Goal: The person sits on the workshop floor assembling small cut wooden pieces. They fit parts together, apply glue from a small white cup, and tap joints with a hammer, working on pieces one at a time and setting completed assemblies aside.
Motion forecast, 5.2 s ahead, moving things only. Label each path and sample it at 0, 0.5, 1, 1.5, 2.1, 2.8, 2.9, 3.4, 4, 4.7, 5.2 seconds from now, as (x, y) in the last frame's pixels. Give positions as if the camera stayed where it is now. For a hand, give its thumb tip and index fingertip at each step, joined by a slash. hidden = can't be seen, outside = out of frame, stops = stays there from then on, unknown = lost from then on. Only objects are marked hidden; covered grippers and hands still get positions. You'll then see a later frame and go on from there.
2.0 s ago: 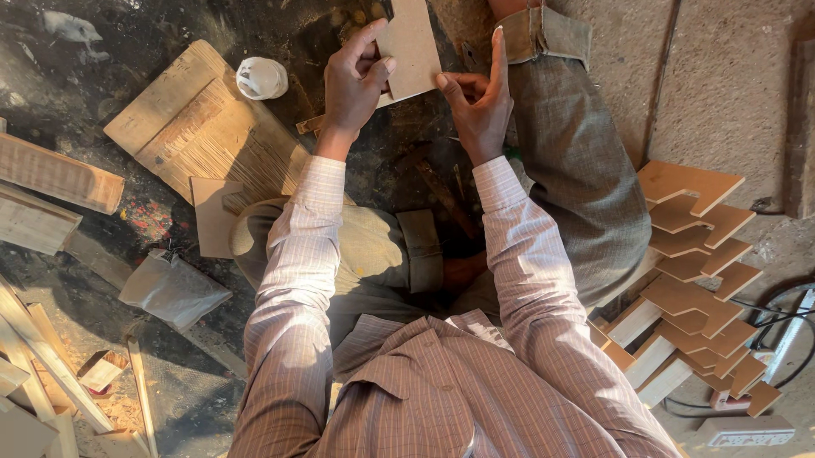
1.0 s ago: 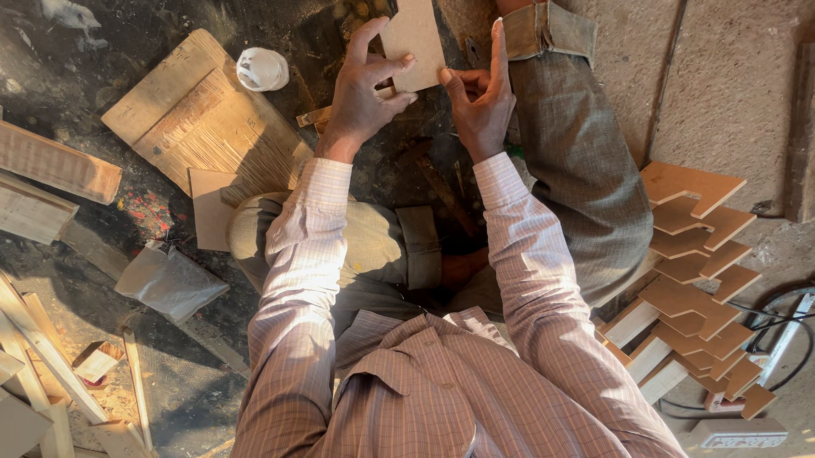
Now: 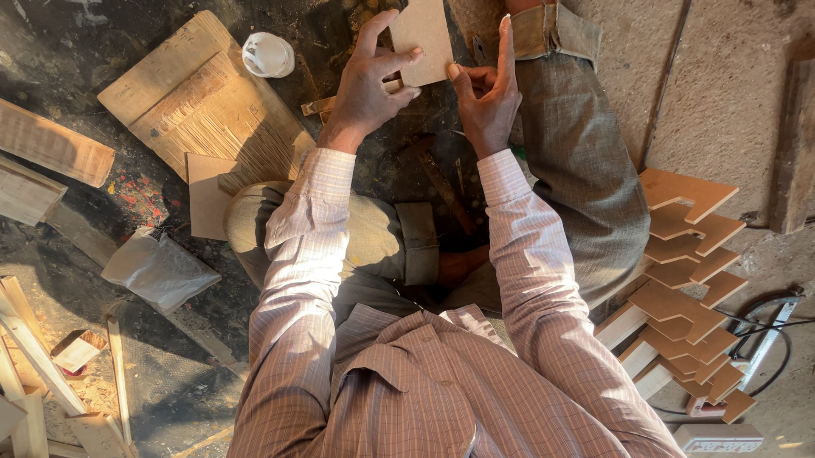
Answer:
wooden assembly with notched panel: (422, 52) (425, 52) (425, 52) (429, 41) (437, 29) (428, 53) (426, 56) (424, 59) (423, 46) stops
small nail: hidden hidden hidden hidden hidden hidden (165, 189) (269, 145) (436, 74) (434, 76) hidden
left hand: (420, 90)/(421, 51) (426, 93)/(425, 49) (419, 94)/(417, 46) (370, 98)/(347, 55) (164, 234)/(150, 229) (168, 210)/(154, 217) (158, 209)/(138, 210) (384, 87)/(389, 83) (429, 76)/(428, 60) (429, 76)/(431, 60) (438, 81)/(441, 76)
right hand: (450, 64)/(511, 18) (451, 62)/(513, 15) (453, 64)/(511, 18) (462, 59)/(515, 10) (467, 48)/outside (460, 63)/(514, 14) (457, 65)/(512, 16) (452, 68)/(507, 21) (449, 70)/(504, 26) stops

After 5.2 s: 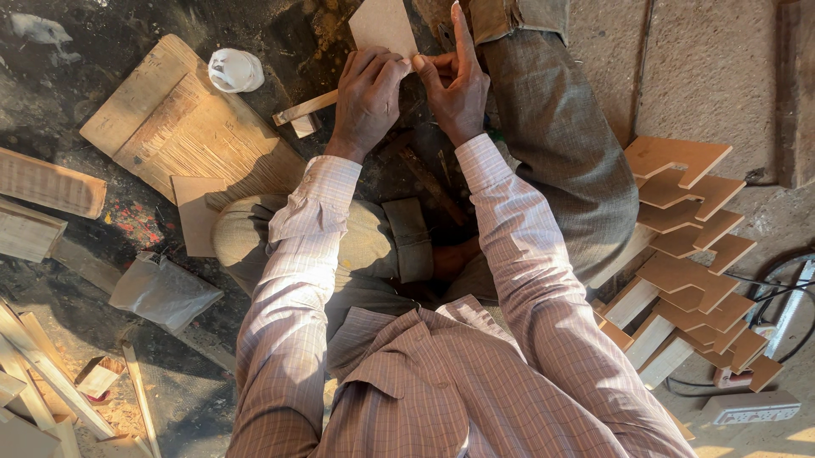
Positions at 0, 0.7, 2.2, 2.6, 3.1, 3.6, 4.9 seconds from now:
hammer with wooden handle: (418, 168) (414, 164) (435, 95) (440, 96) (431, 94) (446, 36) (432, 21)
left hand: (403, 71)/(404, 65) (400, 72)/(398, 69) (398, 68)/(386, 52) (397, 70)/(388, 54) (399, 70)/(388, 50) (400, 70)/(385, 53) (395, 82)/(393, 49)
right hand: (414, 59)/(461, 9) (422, 189)/(447, 132) (445, 132)/(472, 94) (450, 131)/(476, 92) (447, 131)/(461, 86) (426, 72)/(471, 32) (407, 66)/(457, 2)

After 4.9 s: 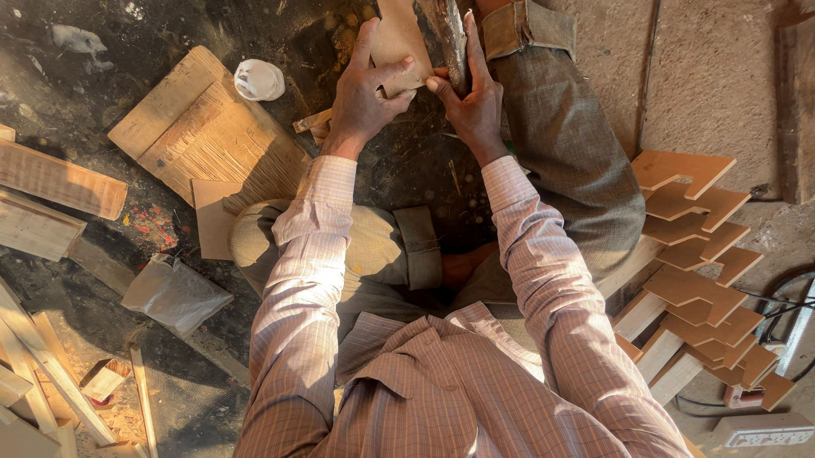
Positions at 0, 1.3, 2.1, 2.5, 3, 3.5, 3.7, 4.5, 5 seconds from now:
hammer with wooden handle: (450, 36) (462, 38) (461, 39) (464, 77) (476, 94) (456, 95) (482, 101) (501, 113) (443, 103)
right hand: (423, 78)/(472, 19) (433, 75)/(474, 22) (435, 73)/(462, 32) (463, 125)/(498, 82) (472, 137)/(500, 101) (458, 139)/(480, 95) (471, 145)/(505, 107) (485, 143)/(521, 108) (455, 152)/(468, 111)

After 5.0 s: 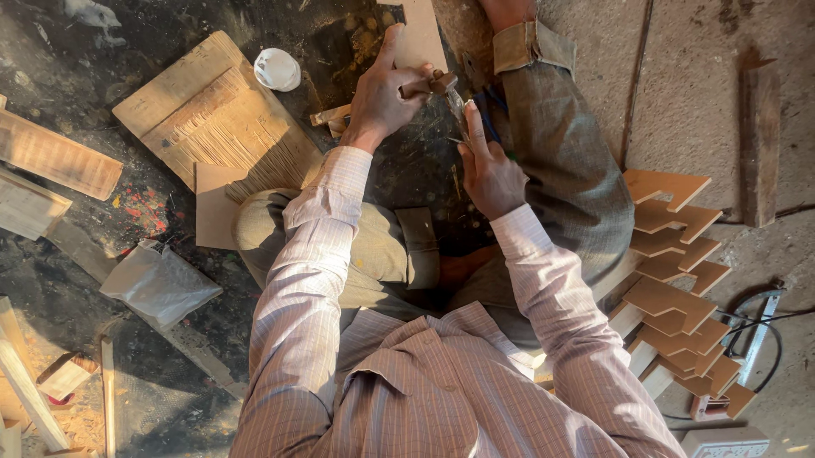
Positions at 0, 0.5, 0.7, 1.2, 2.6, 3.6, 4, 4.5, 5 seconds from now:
wooden assembly with notched panel: (419, 51) (420, 54) (420, 52) (419, 55) (420, 66) (426, 61) (412, 78) (420, 82) (426, 75)
hammer with wooden handle: (456, 107) (476, 94) (458, 105) (484, 89) (470, 49) (471, 44) (463, 65) (468, 63) (471, 64)
left hand: (426, 96)/(429, 74) (427, 98)/(430, 68) (425, 96)/(430, 74) (428, 99)/(429, 71) (401, 110)/(406, 41) (189, 249)/(182, 247) (176, 199)/(157, 195) (331, 122)/(331, 119) (410, 94)/(409, 68)
right hand: (464, 154)/(479, 116) (473, 139)/(500, 100) (461, 147)/(477, 104) (480, 132)/(513, 97) (439, 87)/(487, 45) (449, 80)/(491, 32) (437, 84)/(476, 56) (438, 88)/(489, 39) (440, 87)/(490, 43)

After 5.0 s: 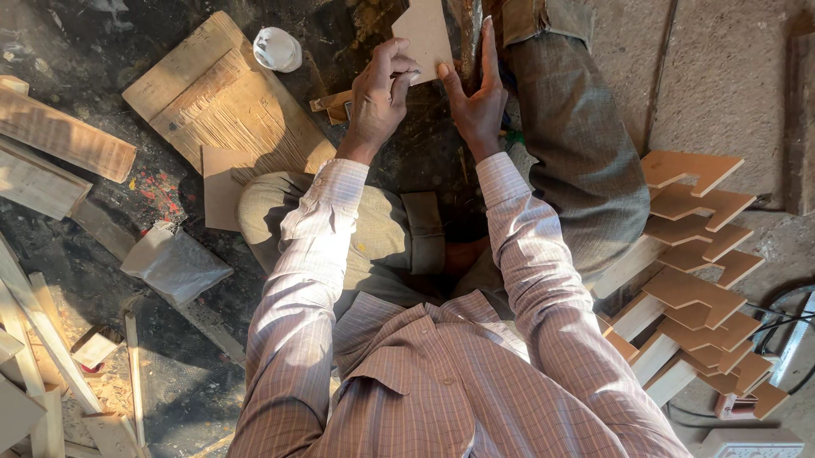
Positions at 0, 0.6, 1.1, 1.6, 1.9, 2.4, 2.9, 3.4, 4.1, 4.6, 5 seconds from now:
hammer with wooden handle: (470, 36) (469, 37) (470, 37) (470, 35) (471, 34) (459, 85) (450, 94) (467, 85) (479, 47) (471, 32) (470, 31)
left hand: (408, 70)/(404, 42) (407, 71)/(399, 42) (408, 73)/(400, 52) (411, 74)/(402, 55) (413, 76)/(407, 60) (413, 73)/(403, 61) (414, 71)/(402, 56) (418, 73)/(404, 61) (411, 78)/(404, 58) (423, 86)/(388, 9) (411, 87)/(391, 13)
right hand: (438, 62)/(490, 12) (434, 61)/(489, 11) (435, 61)/(489, 11) (435, 61)/(489, 9) (440, 61)/(492, 12) (460, 128)/(485, 80) (460, 134)/(470, 90) (464, 127)/(487, 87) (464, 92)/(504, 43) (436, 64)/(493, 8) (435, 63)/(491, 7)

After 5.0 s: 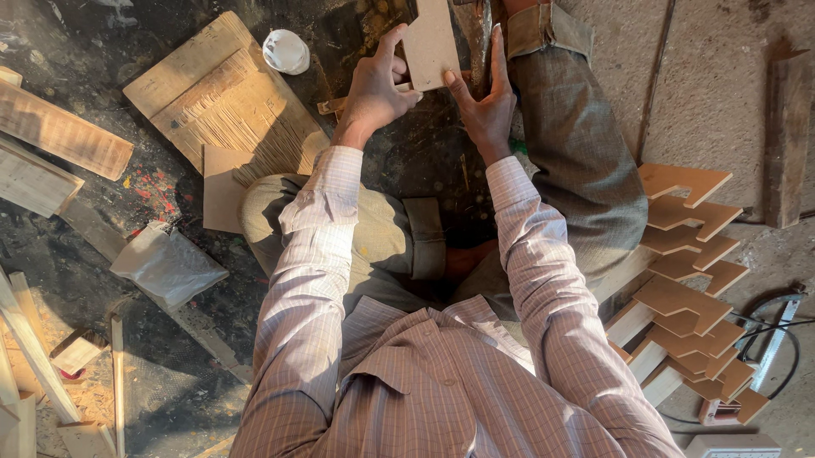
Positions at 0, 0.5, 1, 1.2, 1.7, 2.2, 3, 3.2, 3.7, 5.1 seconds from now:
wooden assembly with notched panel: (430, 53) (431, 54) (429, 53) (431, 54) (430, 51) (432, 55) (430, 46) (431, 53) (429, 44) (410, 155)
hammer with wooden handle: (479, 43) (480, 44) (467, 83) (453, 105) (465, 99) (497, 122) (454, 104) (503, 116) (458, 104) hidden
left hand: (418, 95)/(402, 22) (417, 91)/(400, 22) (418, 96)/(400, 29) (422, 91)/(400, 27) (417, 93)/(401, 28) (419, 92)/(400, 26) (423, 89)/(399, 27) (420, 93)/(400, 26) (421, 93)/(400, 28) (393, 168)/(363, 106)
right hand: (444, 72)/(500, 21) (445, 73)/(498, 24) (474, 124)/(497, 86) (465, 137)/(479, 96) (472, 134)/(487, 91) (478, 142)/(498, 109) (468, 141)/(480, 100) (485, 142)/(516, 107) (467, 143)/(478, 103) (454, 216)/(469, 156)

